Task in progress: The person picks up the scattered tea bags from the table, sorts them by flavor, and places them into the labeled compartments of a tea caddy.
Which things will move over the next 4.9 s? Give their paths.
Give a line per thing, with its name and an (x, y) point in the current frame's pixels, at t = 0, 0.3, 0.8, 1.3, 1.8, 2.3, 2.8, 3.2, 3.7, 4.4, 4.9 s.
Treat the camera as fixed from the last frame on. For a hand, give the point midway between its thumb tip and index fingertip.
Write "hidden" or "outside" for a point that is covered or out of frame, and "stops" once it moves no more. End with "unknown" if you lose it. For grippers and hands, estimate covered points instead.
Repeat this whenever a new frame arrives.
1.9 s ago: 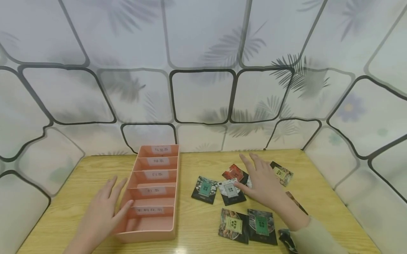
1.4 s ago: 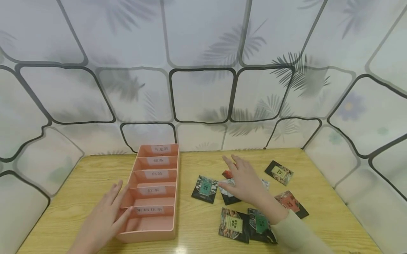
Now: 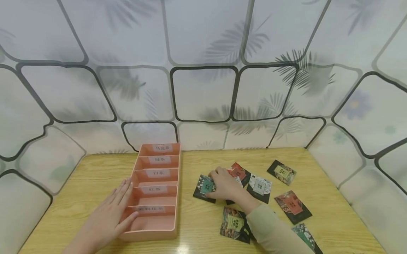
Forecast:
green and black tea bag: (205, 188) (205, 188) (206, 184) (206, 177) (199, 174) (180, 180) (163, 195) (162, 203) (160, 210) stops
right hand: (206, 185) (206, 185) (207, 179) (208, 170) (200, 166) (182, 171) (165, 186) (164, 196) (163, 203) (162, 205) (166, 198)

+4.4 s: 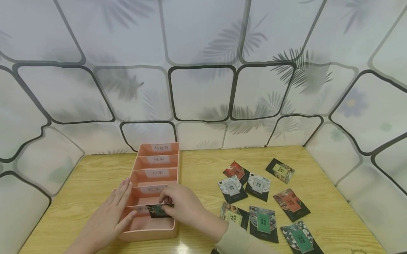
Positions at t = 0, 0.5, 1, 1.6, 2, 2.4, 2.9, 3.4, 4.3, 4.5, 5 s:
right hand: (162, 205) (166, 198) (186, 180) (229, 170) (251, 171) (271, 179) (294, 195) (305, 208) (300, 224) (300, 226) (298, 231)

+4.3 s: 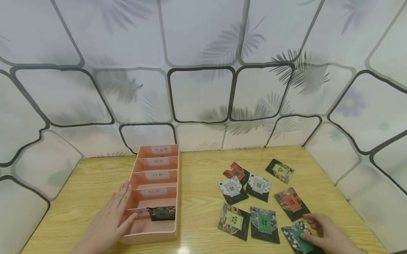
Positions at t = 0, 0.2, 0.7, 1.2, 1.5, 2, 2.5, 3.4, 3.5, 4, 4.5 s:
green and black tea bag: (301, 239) (301, 239) (301, 238) (304, 240) (305, 240) (303, 229) (285, 205) (245, 176) (241, 175) (213, 174) (184, 187)
right hand: (301, 224) (301, 226) (299, 231) (303, 231) (303, 229) (301, 214) (287, 192) (249, 166) (245, 164) (220, 162) (191, 174)

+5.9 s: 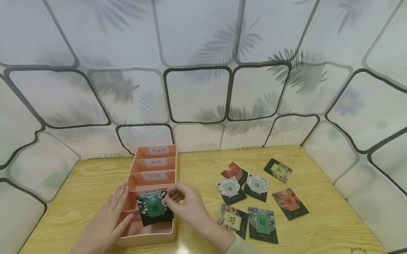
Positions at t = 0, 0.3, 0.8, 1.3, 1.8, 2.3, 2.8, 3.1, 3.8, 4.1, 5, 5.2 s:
green and black tea bag: (155, 207) (153, 211) (155, 212) (156, 215) (156, 219) stops
right hand: (165, 198) (163, 202) (166, 205) (169, 207) (169, 207) (170, 201) (184, 182) (196, 171) (228, 159) (233, 160) (234, 164) (234, 164)

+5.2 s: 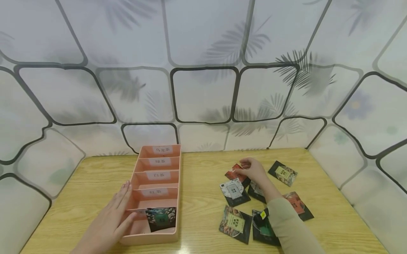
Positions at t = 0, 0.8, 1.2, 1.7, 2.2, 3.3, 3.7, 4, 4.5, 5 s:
red and black tea bag: (237, 174) (237, 173) (237, 173) (237, 170) (232, 162) (179, 172) (163, 182) (163, 188) (163, 191) (163, 193)
right hand: (237, 166) (236, 169) (237, 168) (239, 160) (236, 153) (189, 163) (173, 174) (170, 180) (172, 185) (171, 186)

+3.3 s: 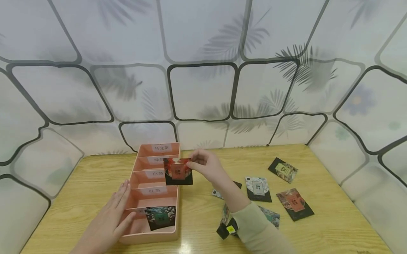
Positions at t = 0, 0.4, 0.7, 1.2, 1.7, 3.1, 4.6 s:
red and black tea bag: (178, 171) (162, 182) (162, 187) (162, 191) stops
right hand: (188, 162) (172, 173) (169, 179) (171, 184) (170, 185) (176, 171) (254, 152)

